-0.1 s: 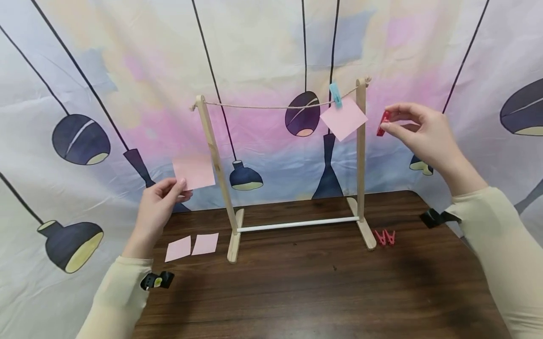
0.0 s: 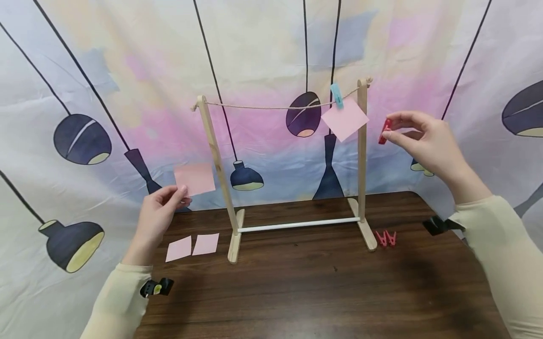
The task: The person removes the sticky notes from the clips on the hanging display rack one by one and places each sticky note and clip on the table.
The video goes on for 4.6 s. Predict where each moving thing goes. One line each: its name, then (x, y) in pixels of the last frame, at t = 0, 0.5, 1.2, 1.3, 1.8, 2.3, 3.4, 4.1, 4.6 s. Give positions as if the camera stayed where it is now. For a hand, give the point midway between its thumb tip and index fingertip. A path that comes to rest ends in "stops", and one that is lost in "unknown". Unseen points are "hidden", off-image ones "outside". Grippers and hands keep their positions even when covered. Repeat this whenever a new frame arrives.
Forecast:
pink sticky note: (195, 179) (189, 213) (188, 241) (191, 245) (196, 252) (201, 258) (198, 260) stops
red clothespin: (385, 131) (413, 164) (422, 203) (422, 204) (416, 212) (414, 215) (411, 225) (410, 239) (408, 238)
left hand: (179, 189) (173, 223) (170, 250) (171, 254) (179, 262) (183, 265) (180, 272) stops
right hand: (380, 128) (405, 160) (414, 203) (413, 205) (409, 210) (410, 210) (408, 218) (406, 231) (405, 230)

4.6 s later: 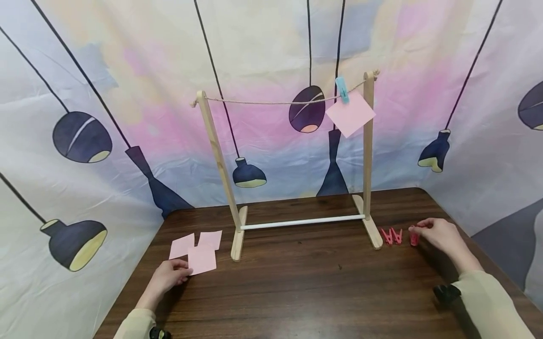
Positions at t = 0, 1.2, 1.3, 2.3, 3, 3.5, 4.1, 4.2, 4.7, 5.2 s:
left hand: (183, 271) (181, 273) (182, 273) (183, 272) (180, 255) (189, 227) (236, 192) (244, 186) (281, 157) (318, 136)
right hand: (412, 228) (407, 237) (407, 237) (408, 234) (418, 225) (419, 196) (400, 169) (397, 165) (387, 137) (381, 116)

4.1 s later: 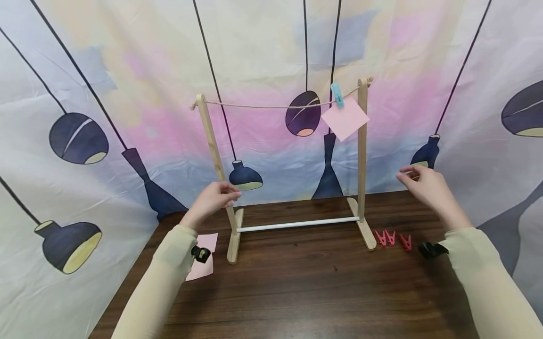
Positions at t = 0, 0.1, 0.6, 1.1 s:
left hand: (233, 194) (241, 188) (278, 160) (314, 139)
right hand: (393, 172) (390, 168) (381, 140) (374, 120)

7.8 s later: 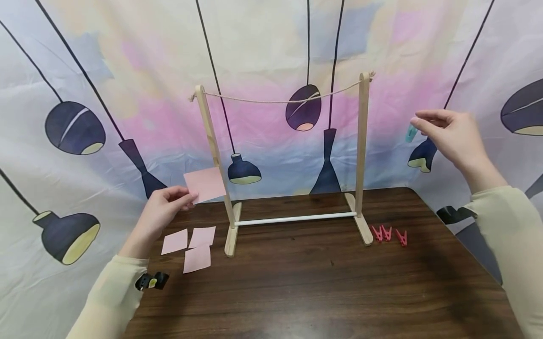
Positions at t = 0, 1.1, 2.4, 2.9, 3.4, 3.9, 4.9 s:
pink sticky note: (205, 185) (159, 240) (161, 262) (163, 263) stops
light blue clothespin: (412, 133) (421, 177) (426, 216) (425, 223) (422, 228) (420, 232) hidden
left hand: (188, 195) (140, 250) (141, 270) stops
right hand: (409, 115) (417, 169) (422, 205) (420, 211) (417, 218) (415, 223) (411, 226)

